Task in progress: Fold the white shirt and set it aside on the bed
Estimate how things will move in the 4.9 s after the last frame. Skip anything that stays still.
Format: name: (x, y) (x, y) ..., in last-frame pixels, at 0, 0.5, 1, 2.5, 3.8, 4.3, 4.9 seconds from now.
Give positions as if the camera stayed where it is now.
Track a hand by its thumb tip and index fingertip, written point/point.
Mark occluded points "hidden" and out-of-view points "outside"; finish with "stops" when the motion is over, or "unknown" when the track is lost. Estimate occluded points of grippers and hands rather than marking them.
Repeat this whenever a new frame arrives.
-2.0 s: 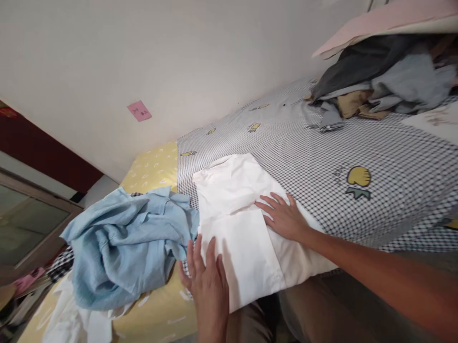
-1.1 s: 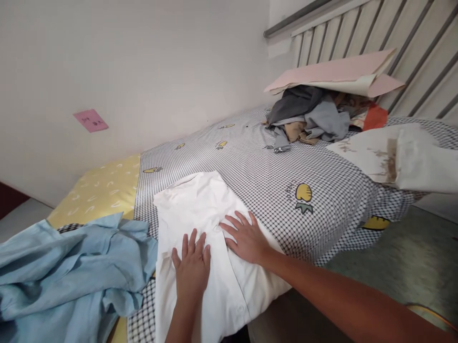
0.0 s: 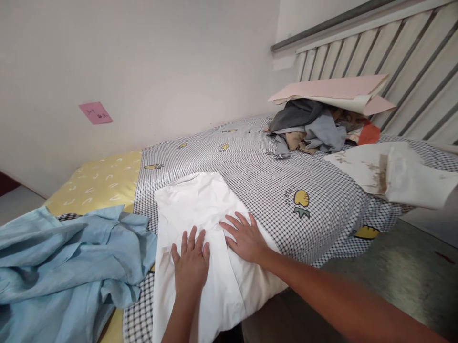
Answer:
white shirt: (210, 250) (210, 250) (210, 250) (210, 250) (211, 240) (241, 283) (216, 238)
left hand: (204, 244)/(203, 231) (204, 244)/(202, 230) (200, 245)/(202, 231) (204, 245)/(204, 230) (158, 300)/(174, 278) unknown
right hand: (224, 237)/(220, 223) (225, 237)/(219, 223) (228, 233)/(223, 216) (247, 214)/(246, 207) (257, 240)/(248, 238) (301, 270)/(284, 238) (238, 195)/(233, 206)

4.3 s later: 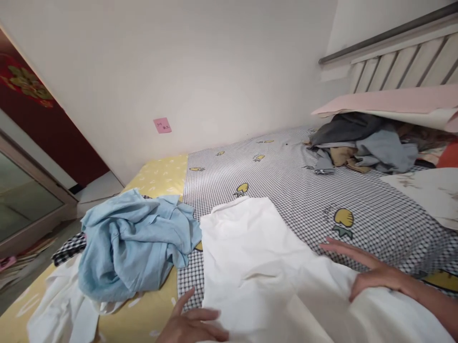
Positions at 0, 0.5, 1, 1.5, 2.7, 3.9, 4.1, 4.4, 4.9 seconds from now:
white shirt: (268, 281) (249, 232) (249, 233) (244, 235) (245, 230) stops
right hand: (336, 283)/(319, 250) (273, 200)/(266, 210) (284, 206)/(286, 199) (243, 234)/(239, 222) (244, 235)/(240, 224) (269, 252)/(258, 240) (316, 253)/(308, 240) (318, 239)/(309, 232) (297, 243)/(295, 238)

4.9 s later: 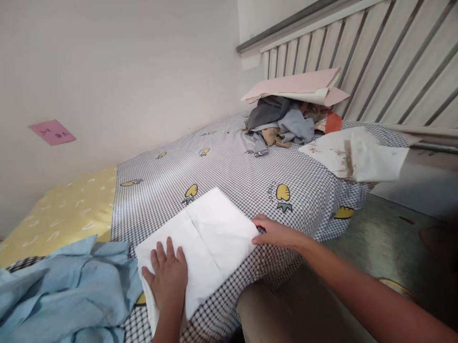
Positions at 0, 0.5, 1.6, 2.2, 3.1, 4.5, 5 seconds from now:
white shirt: (200, 248) (201, 250) (200, 256) (200, 256) (200, 256) (232, 181) (268, 183)
left hand: (178, 251)/(168, 240) (178, 251)/(168, 240) (177, 254)/(168, 242) (178, 255)/(169, 241) (150, 332)/(148, 307) unknown
right hand: (253, 242)/(251, 236) (265, 230)/(273, 232) (205, 210)/(200, 196) (212, 220)/(209, 210) (243, 236)/(239, 219) (250, 165)/(246, 167) (300, 183)/(300, 178)

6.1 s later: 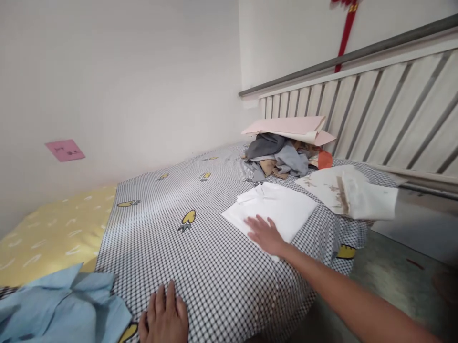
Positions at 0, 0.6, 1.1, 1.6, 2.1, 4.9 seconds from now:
right hand: (251, 229)/(246, 219) (243, 203)/(240, 200) (239, 205)/(239, 206) (241, 205)/(241, 207) (245, 200)/(242, 202) (236, 216)/(236, 208)

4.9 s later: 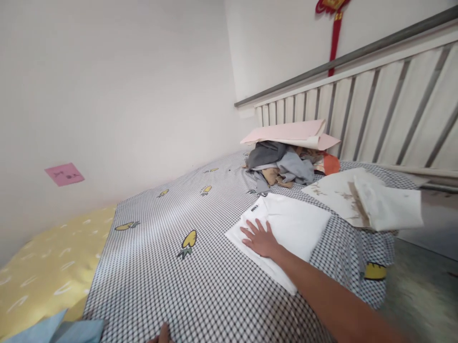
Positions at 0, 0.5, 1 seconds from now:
right hand: (242, 236)/(241, 225) (246, 308)/(233, 282) (233, 330)/(221, 302)

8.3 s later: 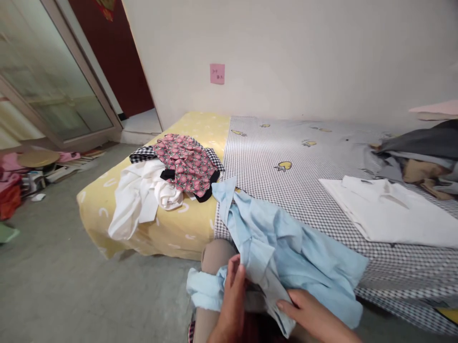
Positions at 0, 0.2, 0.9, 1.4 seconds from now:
left hand: (240, 261)/(244, 254) (251, 271)/(249, 259) (268, 290)/(262, 271) (272, 302)/(269, 278)
right hand: (272, 302)/(280, 316) (284, 283)/(277, 269) (271, 247)/(268, 255) (261, 251)/(258, 254)

